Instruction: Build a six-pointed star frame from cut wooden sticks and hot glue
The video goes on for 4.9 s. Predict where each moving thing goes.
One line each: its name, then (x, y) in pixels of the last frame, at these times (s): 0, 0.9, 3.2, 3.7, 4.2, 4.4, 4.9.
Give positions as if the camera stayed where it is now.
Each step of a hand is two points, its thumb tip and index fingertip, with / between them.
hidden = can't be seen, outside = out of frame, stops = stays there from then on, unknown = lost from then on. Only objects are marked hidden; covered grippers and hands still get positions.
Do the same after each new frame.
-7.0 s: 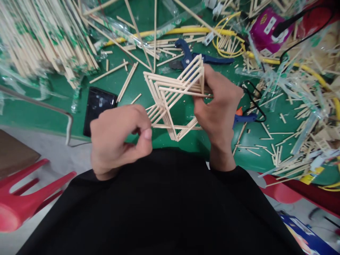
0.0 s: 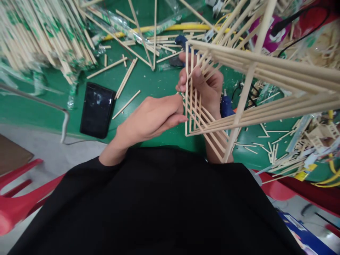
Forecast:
six-pointed wooden star frame: (234, 92) (220, 92) (229, 96) (179, 108) (175, 115) stops
left hand: (186, 117)/(174, 121) (195, 127)/(184, 129) (136, 81)/(135, 91) (87, 44)/(102, 57) (92, 54)/(93, 40) (104, 66)/(108, 58) (131, 94)/(129, 75)

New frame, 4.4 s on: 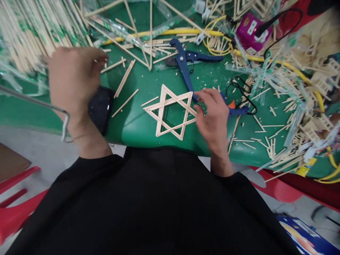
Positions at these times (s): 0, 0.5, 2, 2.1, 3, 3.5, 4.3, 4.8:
six-pointed wooden star frame: (173, 112) (173, 112) (173, 112) (173, 112) (173, 112) (170, 117) (172, 120) (172, 120)
blue hot glue gun: (234, 109) (234, 109) (224, 107) (223, 106) (213, 114) (203, 122) (207, 119) (236, 110)
bunch of cut wooden sticks: (124, 79) (129, 72) (130, 80) (133, 85) (134, 83) (145, 103) (140, 91) (195, 99)
single cut wooden stick: (125, 103) (125, 103) (125, 103) (125, 103) (142, 102) (153, 100) (169, 92) (231, 100)
left hand: (104, 65)/(108, 58) (130, 93)/(128, 76) (130, 92)/(121, 88) (132, 100)/(125, 94) (138, 92)/(143, 91) (148, 105)/(148, 110) (164, 90)/(164, 94) (210, 109)/(209, 114)
right hand: (195, 105)/(191, 95) (212, 110)/(204, 108) (230, 120)/(223, 103) (229, 118)/(221, 105) unknown

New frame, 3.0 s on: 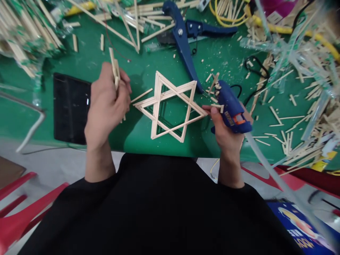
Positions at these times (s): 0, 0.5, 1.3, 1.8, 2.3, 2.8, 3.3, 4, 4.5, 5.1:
six-pointed wooden star frame: (171, 106) (168, 114) (169, 117) stops
blue hot glue gun: (225, 108) (216, 120) (223, 117) (275, 102) (291, 90) (296, 95) (296, 93) (316, 106) (310, 104) (309, 109)
bunch of cut wooden sticks: (115, 71) (134, 98) (113, 78) (209, 86) (253, 104) (247, 28) (250, 38) (258, 14) (269, 23) (257, 12)
single cut wooden stick: (129, 96) (143, 94) (165, 75) (286, 82) (294, 96) (284, 23) (276, 40) (265, 37) (288, 41) (276, 42)
clear plastic wrapper strip: hidden hidden hidden hidden hidden hidden (221, 71) (220, 78) stops
left hand: (122, 83)/(130, 81) (139, 101)/(139, 107) (156, 73)/(156, 81) (233, 101)/(235, 111) (263, 100)/(250, 109) (243, 39)/(233, 57) (253, 51)/(229, 65) (243, 52)/(232, 58) (268, 52)/(245, 62) (257, 54)/(242, 63)

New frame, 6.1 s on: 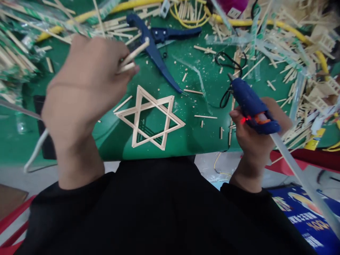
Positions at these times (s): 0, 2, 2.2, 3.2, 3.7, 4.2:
blue hot glue gun: (252, 106) (187, 119) (186, 122) (161, 136) (160, 134) (168, 126)
bunch of cut wooden sticks: (133, 57) hidden (127, 113) (94, 112) hidden hidden
right hand: (227, 114)/(240, 113) (172, 126)/(187, 128) (174, 129)/(187, 130) (159, 140)/(164, 138) (157, 140)/(164, 138) (162, 133)/(172, 133)

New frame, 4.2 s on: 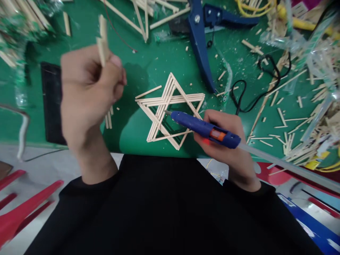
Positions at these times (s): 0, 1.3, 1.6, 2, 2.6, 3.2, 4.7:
blue hot glue gun: (205, 129) (208, 122) (208, 122) (211, 122) (233, 123) (234, 121) (252, 99)
right hand: (193, 135)/(210, 137) (194, 127)/(217, 132) (195, 127)/(218, 132) (198, 127)/(220, 133) (216, 129)/(236, 135) (218, 128)/(239, 135) (244, 110)/(262, 103)

